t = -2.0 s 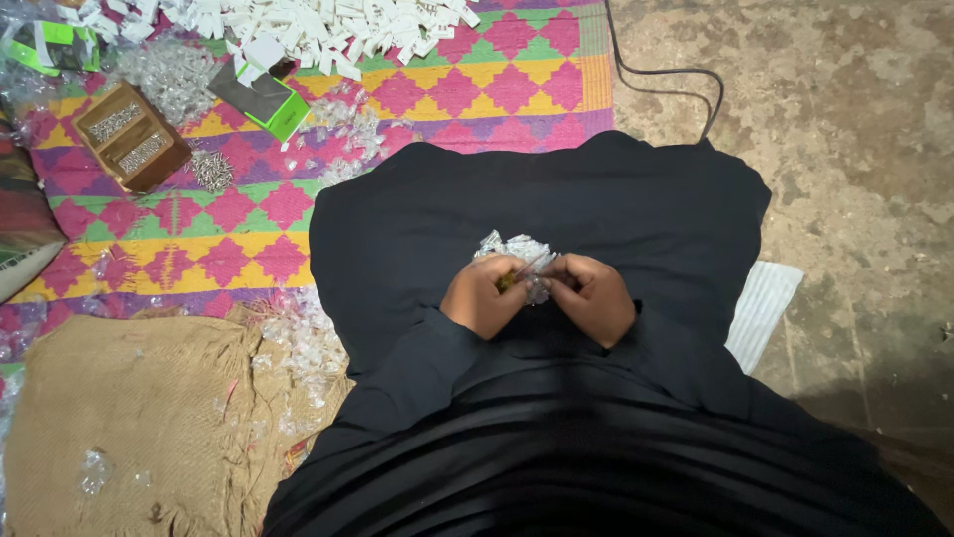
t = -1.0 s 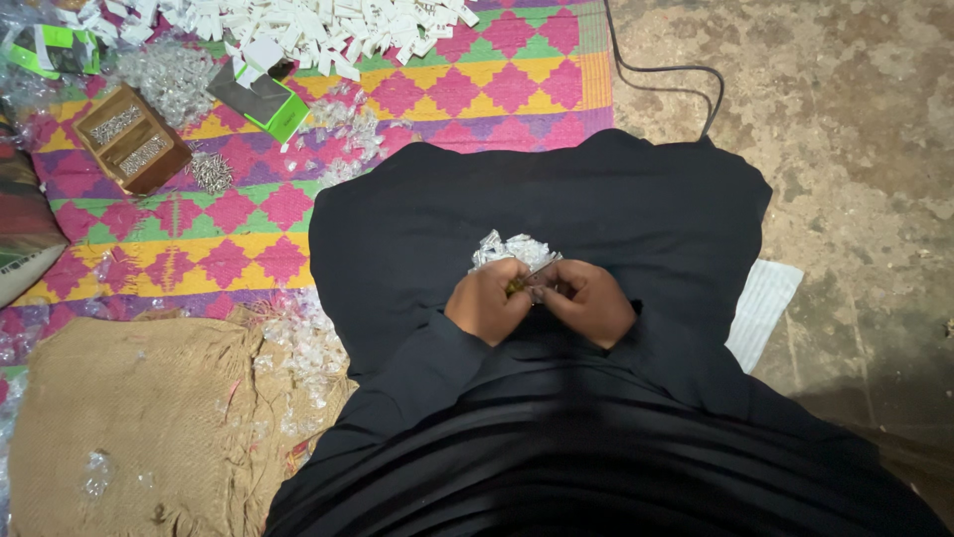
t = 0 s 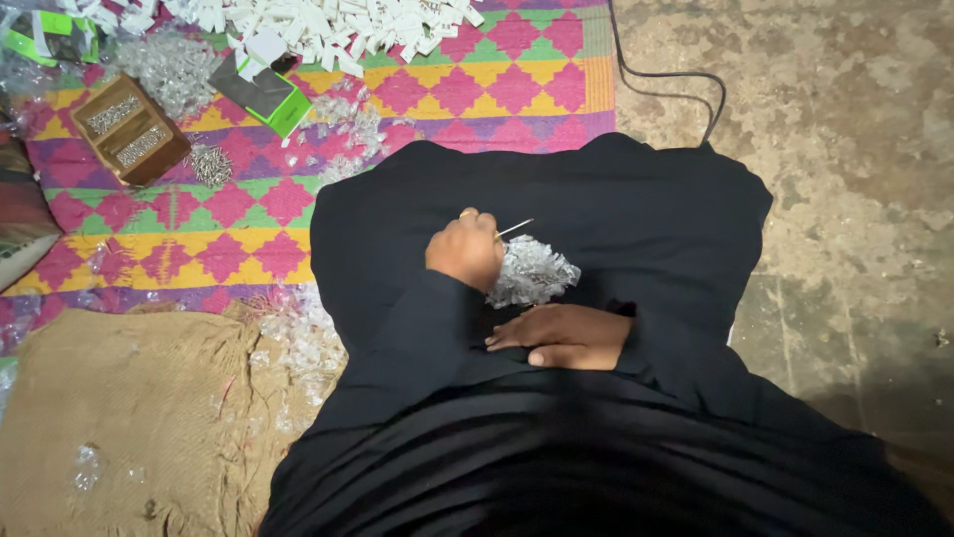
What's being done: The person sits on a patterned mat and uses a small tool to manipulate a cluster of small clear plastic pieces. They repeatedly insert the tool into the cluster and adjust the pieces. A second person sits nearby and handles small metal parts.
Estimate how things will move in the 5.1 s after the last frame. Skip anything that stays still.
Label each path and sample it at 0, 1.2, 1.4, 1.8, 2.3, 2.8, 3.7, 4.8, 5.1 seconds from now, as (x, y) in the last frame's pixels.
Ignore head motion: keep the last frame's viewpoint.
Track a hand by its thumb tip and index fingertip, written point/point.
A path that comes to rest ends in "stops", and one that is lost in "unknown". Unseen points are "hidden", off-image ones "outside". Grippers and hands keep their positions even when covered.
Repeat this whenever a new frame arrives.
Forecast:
small yellow-handled screwdriver: (501, 233) (515, 256) (511, 256) (518, 260) (532, 275) (534, 270) (540, 277) (469, 222) (529, 280)
left hand: (496, 240)/(487, 237) (528, 265)/(526, 268) (526, 264)/(523, 268) (532, 269)/(530, 270) (541, 285)/(526, 285) (539, 276)/(533, 256) (535, 285)/(541, 275) (471, 231)/(463, 231) (542, 296)/(534, 282)
right hand: (533, 364)/(494, 349) (552, 276)/(549, 274) (564, 268)/(555, 264) (551, 276)/(547, 278) (548, 283)/(541, 278) (563, 258)/(551, 265) (561, 263)/(559, 260) (547, 352)/(547, 347) (546, 304)/(538, 299)

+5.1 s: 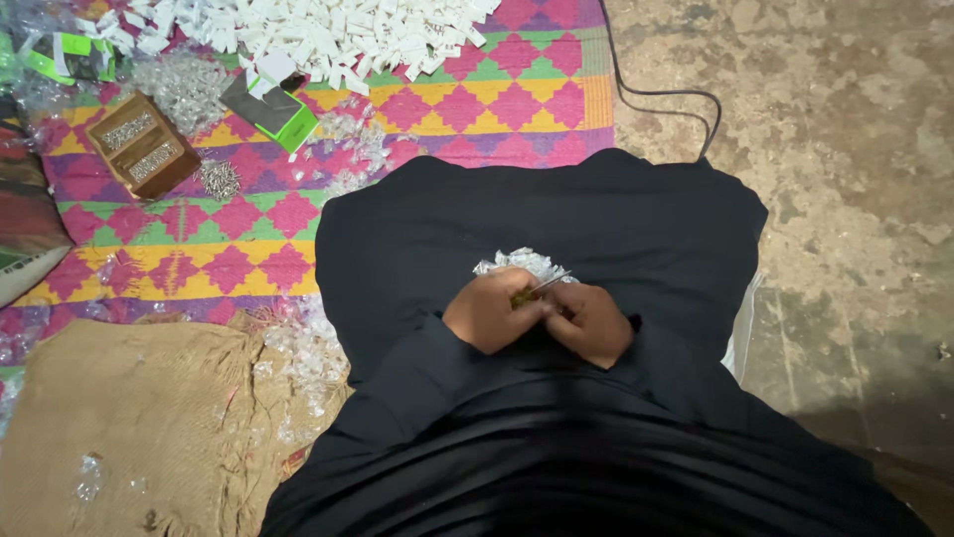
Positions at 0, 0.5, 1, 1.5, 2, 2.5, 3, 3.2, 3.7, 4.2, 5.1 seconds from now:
small yellow-handled screwdriver: (531, 291) (525, 279) (526, 279) (523, 278) (526, 280) (532, 277) (527, 278) (532, 280) (531, 280) (323, 220) (517, 267)
left hand: (544, 306)/(535, 293) (537, 292)/(537, 291) (524, 286)/(516, 288) (535, 289)/(540, 281) (541, 287)/(534, 286) (537, 289)/(529, 288) (540, 288)/(531, 291) (541, 292)/(531, 293) (532, 293)/(527, 294) (327, 240)/(320, 238) (536, 274)/(533, 276)
right hand: (547, 315)/(540, 310) (553, 291)/(545, 295) (548, 297)/(549, 300) (549, 295)/(547, 285) (566, 277)/(562, 273) (559, 290)/(555, 281) (566, 289)/(560, 281) (567, 285)/(562, 280) (556, 306)/(546, 274) (569, 289)/(558, 270) (558, 284)/(559, 267)

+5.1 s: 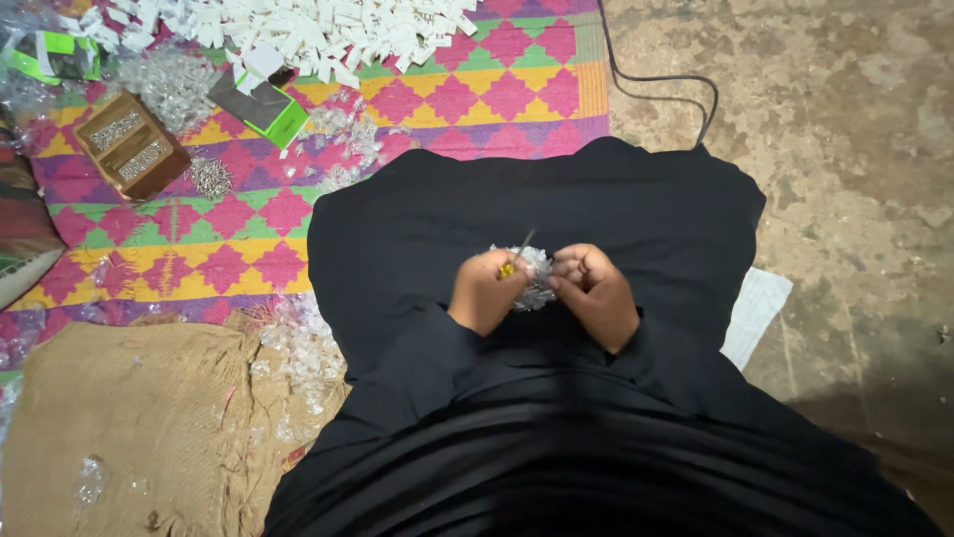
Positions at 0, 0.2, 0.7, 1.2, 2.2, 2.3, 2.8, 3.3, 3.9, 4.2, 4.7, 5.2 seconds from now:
small yellow-handled screwdriver: (513, 263) (526, 275) (532, 277) (546, 282) (543, 288) (544, 286) (535, 273) (502, 253) (532, 275) (541, 279) (532, 275) (551, 296)
left hand: (531, 270)/(529, 272) (538, 282)/(532, 285) (542, 286)/(537, 273) (541, 293)/(550, 276) (533, 293)/(536, 290) (539, 290)/(540, 291) (530, 283)/(519, 282) (509, 260)/(501, 253) (545, 286)/(541, 284) (539, 286)/(533, 288) (540, 286)/(533, 284) (553, 300)/(565, 292)
right hand: (553, 279)/(555, 262) (551, 285)/(548, 287) (566, 269)/(554, 275) (576, 258)/(565, 262) (550, 278)/(547, 271) (548, 280)/(544, 274) (548, 282)/(549, 291) (549, 307)/(547, 311) (555, 289)/(549, 289) (559, 300)/(555, 299) (575, 295)/(576, 292) (563, 301)/(553, 299)

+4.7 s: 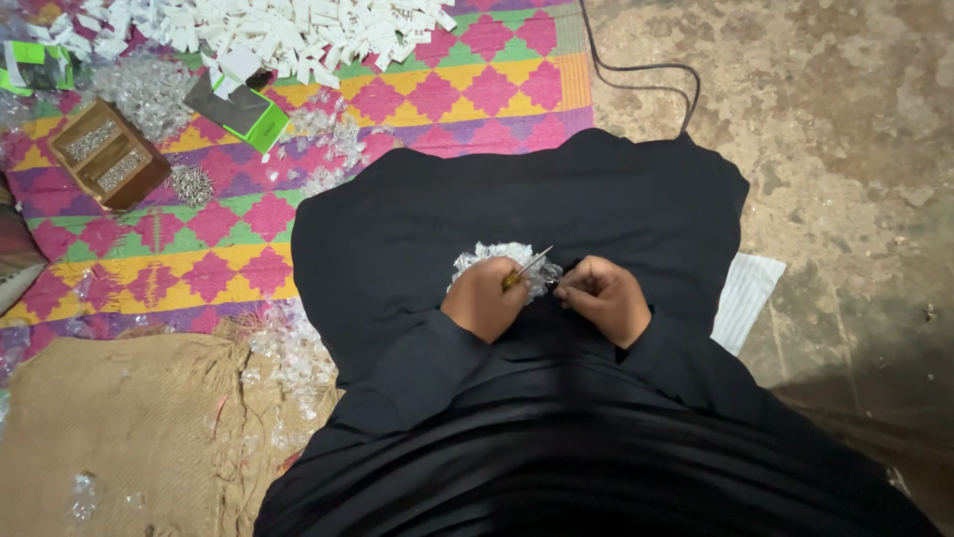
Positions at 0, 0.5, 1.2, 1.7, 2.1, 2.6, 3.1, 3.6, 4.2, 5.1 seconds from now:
small yellow-handled screwdriver: (519, 273) (538, 293) (275, 226) (509, 255) (499, 248) (488, 252) (492, 252) (517, 271) (534, 274) (538, 269)
left hand: (527, 284)/(520, 281) (540, 298)/(552, 288) (286, 250)/(261, 220) (523, 274)/(516, 256) (510, 252)/(506, 245) (506, 254)/(506, 256) (511, 258)/(511, 261) (530, 276)/(524, 275) (531, 283)/(538, 273) (543, 272)/(529, 261)
right hand: (563, 290)/(564, 287) (552, 296)/(542, 295) (532, 347)/(500, 327) (522, 377)/(483, 357) (528, 325)/(510, 319) (549, 266)/(549, 264) (552, 259)/(549, 254) (547, 275)/(534, 270) (569, 248)/(561, 256) (553, 258)/(551, 239)

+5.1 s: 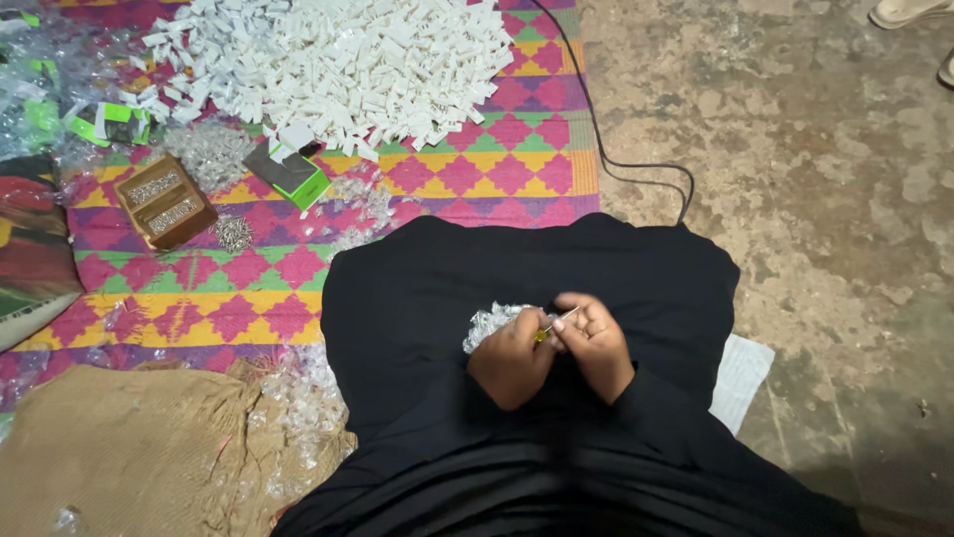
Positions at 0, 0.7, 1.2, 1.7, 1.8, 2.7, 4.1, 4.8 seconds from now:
small yellow-handled screwdriver: (547, 330) (531, 342) (527, 335) (532, 329) (531, 327) (530, 338) (518, 310) (522, 329)
left hand: (551, 333)/(539, 321) (542, 353)/(538, 341) (540, 342)/(535, 341) (524, 338)/(518, 342) (523, 337)/(515, 341) (536, 347)/(531, 346) (512, 314)/(510, 315) (533, 338)/(537, 331)
right hand: (559, 322)/(558, 305) (546, 362)/(549, 363) (552, 346)/(547, 352) (546, 356)/(551, 361) (547, 357)/(551, 362) (555, 347)/(553, 339) (520, 445)/(485, 420) (556, 331)/(550, 333)

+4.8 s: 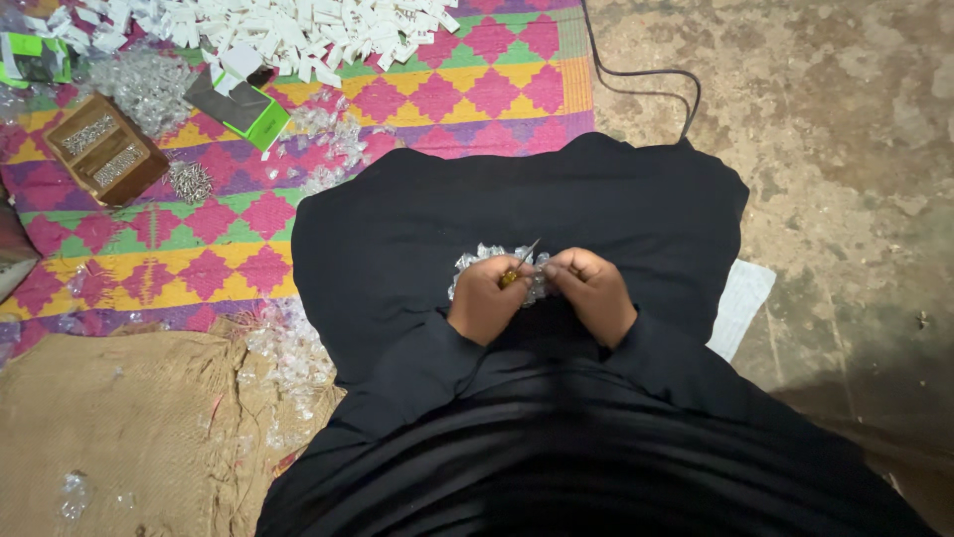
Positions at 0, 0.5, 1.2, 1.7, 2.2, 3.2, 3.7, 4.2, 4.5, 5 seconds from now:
small yellow-handled screwdriver: (514, 270) (515, 273) (513, 270) (529, 284) (531, 283) (534, 279) (505, 245) (517, 274) (520, 279) (500, 267)
left hand: (526, 280)/(530, 272) (528, 279)/(527, 278) (526, 281)/(523, 281) (533, 292)/(528, 286) (527, 291)/(530, 283) (535, 281)/(531, 271) (503, 256)/(497, 247) (526, 283)/(527, 280) (531, 283)/(528, 277) (502, 276)/(498, 265)
right hand: (551, 269)/(545, 272) (549, 269)/(540, 275) (548, 270)/(540, 281) (546, 287)/(538, 286) (568, 253)/(560, 262) (543, 276)/(536, 268) (527, 314)/(530, 310) (538, 300)/(540, 290) (544, 294)/(540, 294) (550, 299)/(557, 299)

